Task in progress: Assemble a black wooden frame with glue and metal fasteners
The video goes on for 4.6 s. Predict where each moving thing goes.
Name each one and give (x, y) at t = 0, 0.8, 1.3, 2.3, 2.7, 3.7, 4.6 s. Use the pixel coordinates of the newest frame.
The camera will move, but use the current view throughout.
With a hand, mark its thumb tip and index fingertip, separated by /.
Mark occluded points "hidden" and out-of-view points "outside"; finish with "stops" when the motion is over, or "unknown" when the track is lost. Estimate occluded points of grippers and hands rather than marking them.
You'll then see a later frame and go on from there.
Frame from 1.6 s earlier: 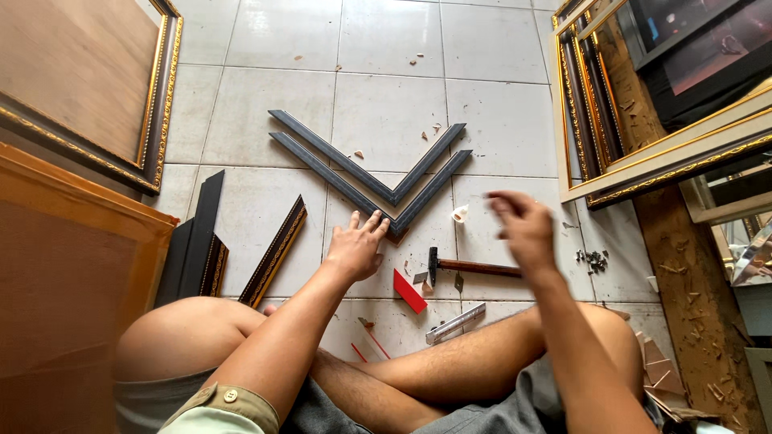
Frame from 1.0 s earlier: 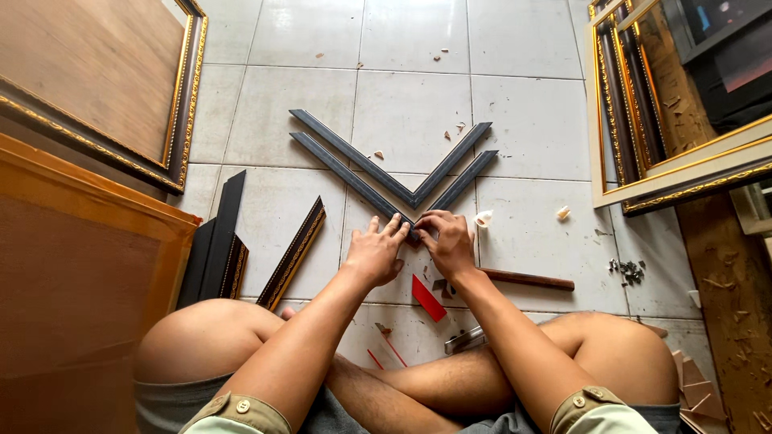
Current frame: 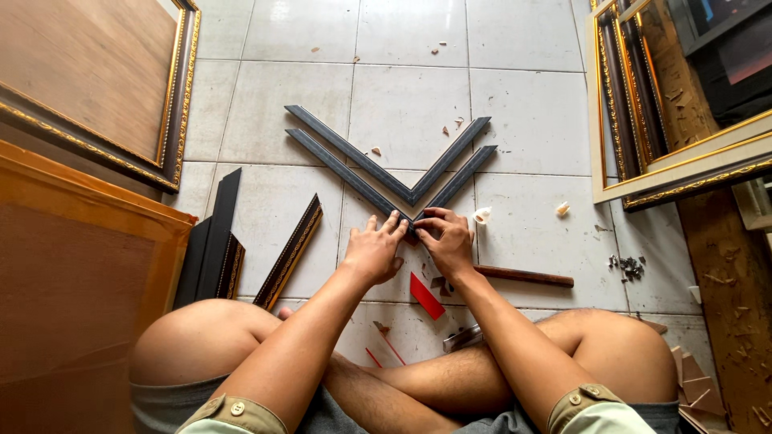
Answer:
black L-shaped frame half: (411, 231) (413, 233) (413, 235) (412, 236) (413, 232) (432, 13) (484, 94)
black L-shaped frame half: (410, 198) (410, 198) (410, 198) (410, 198) (410, 198) (410, 198) (321, 195)
hammer with wooden handle: (507, 274) (456, 261) (456, 263) (457, 266) (468, 291) (467, 309) (467, 309)
left hand: (399, 262)/(404, 224) (394, 266)/(403, 230) (392, 266)/(402, 231) (393, 265)/(402, 231) (382, 248)/(399, 220) (416, 115)/(405, 90) (354, 211)/(367, 195)
right hand: (418, 231)/(415, 223) (438, 246)/(432, 224) (436, 246)/(426, 218) (431, 247)/(423, 222) (440, 296)/(437, 285) (420, 228)/(414, 220) (430, 217)/(456, 197)

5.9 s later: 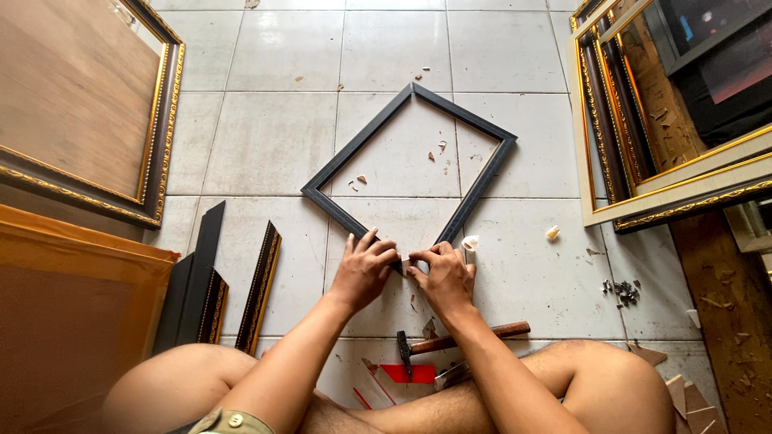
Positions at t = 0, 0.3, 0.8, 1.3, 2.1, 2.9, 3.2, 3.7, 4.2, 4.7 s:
black L-shaped frame half: (509, 140) (513, 141) (504, 155) (496, 146) stops
small white glue bottle: (470, 246) (470, 246) (470, 246) (470, 246) (470, 246) (458, 267) (430, 261) (419, 275) stops
left hand: (389, 269)/(395, 262) (402, 280)/(398, 257) (408, 284)/(400, 240) (410, 283)/(401, 239) (410, 279)/(402, 239) stops
right hand: (412, 270)/(410, 260) (428, 255)/(430, 239) (410, 257)/(408, 252) (412, 255)/(407, 248) (412, 257)/(404, 251) (458, 276)/(447, 264) (425, 271)/(428, 257) (415, 280)/(422, 272) stops

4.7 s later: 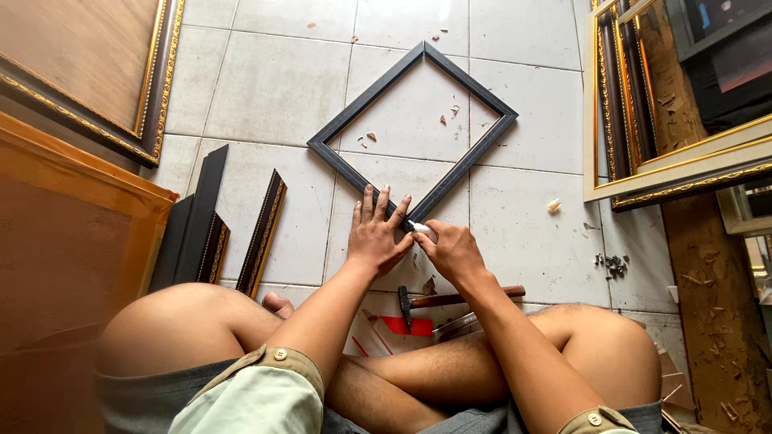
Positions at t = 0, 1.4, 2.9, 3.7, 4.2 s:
small white glue bottle: (422, 229) (423, 239) (479, 210) stops
left hand: (411, 237)/(409, 198) (409, 238)/(408, 198) (394, 222)/(398, 208) (400, 229)/(401, 211) (411, 230)/(402, 212)
right hand: (419, 235)/(422, 231) (420, 244)/(422, 241) (433, 244)/(420, 223) (554, 200)/(537, 194) (598, 251)/(602, 248)

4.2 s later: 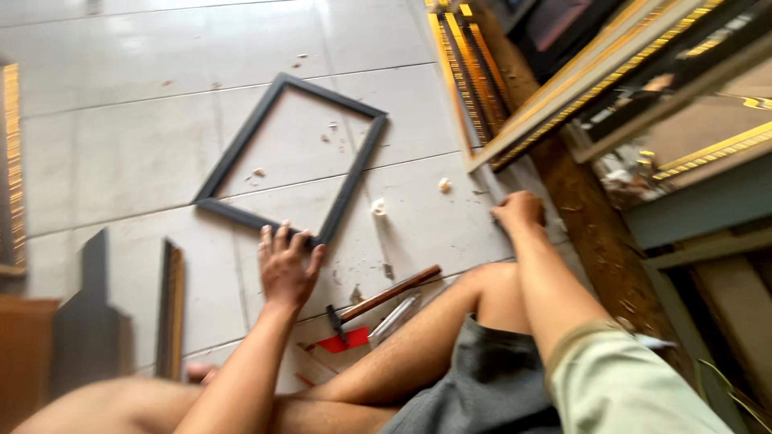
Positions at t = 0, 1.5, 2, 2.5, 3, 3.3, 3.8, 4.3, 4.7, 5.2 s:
hammer with wooden handle: (380, 299) (380, 299) (380, 299) (380, 299) (380, 296) (374, 260) (361, 256) (360, 245) (364, 253) (363, 252)
right hand: (497, 210)/(499, 206) (322, 237)/(321, 233) (322, 238)/(320, 235) (323, 238)/(321, 235) (366, 310)/(344, 301) (351, 270)/(344, 260) (337, 245)/(324, 220) (337, 245)/(326, 218) (339, 247)/(326, 223) (336, 248)/(321, 225)

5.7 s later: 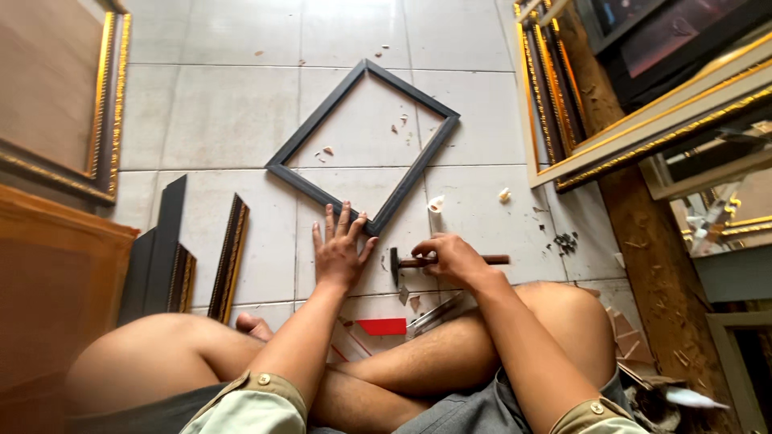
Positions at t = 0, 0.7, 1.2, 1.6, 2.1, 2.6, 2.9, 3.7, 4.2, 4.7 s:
hammer with wooden handle: (444, 262) (443, 268) (443, 268) (443, 268) (443, 268) (443, 268) (443, 268) (418, 240) stops
right hand: (426, 269)/(417, 254) (536, 243)/(539, 238) (381, 208)/(383, 204) (381, 220)/(376, 211) (379, 226)/(371, 203) (380, 225)/(373, 206) (400, 237)/(394, 227) (395, 229)/(387, 206) (394, 233)/(385, 210) (392, 234)/(382, 211)

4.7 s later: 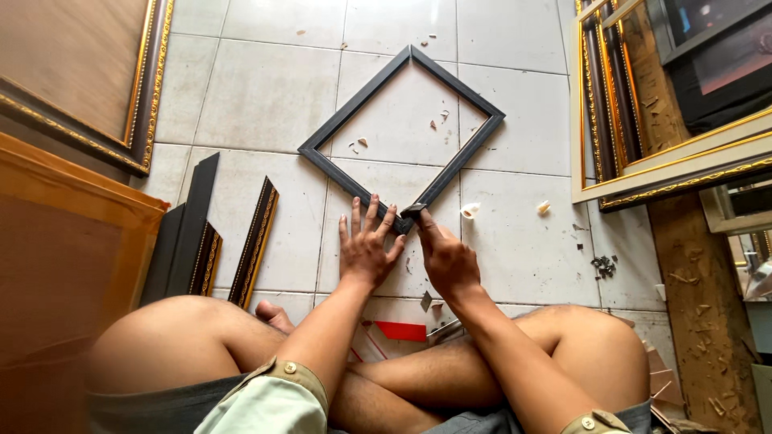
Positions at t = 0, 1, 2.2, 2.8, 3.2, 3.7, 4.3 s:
black L-shaped frame half: (498, 116) (498, 116) (291, 215) (290, 145) (299, 142) (299, 141) (309, 141)
black L-shaped frame half: (305, 149) (300, 148) (397, 59) (472, 92) (485, 96) (485, 96) (496, 106)
hammer with wooden handle: (445, 250) (462, 264) stops
left hand: (401, 240)/(394, 209) (413, 223)/(396, 202) (358, 170)/(370, 150) (362, 208)/(376, 202) (376, 211)/(387, 201) (379, 216)/(386, 207) (403, 236)/(393, 216)
right hand: (419, 237)/(412, 211) (429, 259)/(428, 242) (422, 200)/(412, 207) (405, 227)/(410, 224) (413, 218)/(414, 215) stops

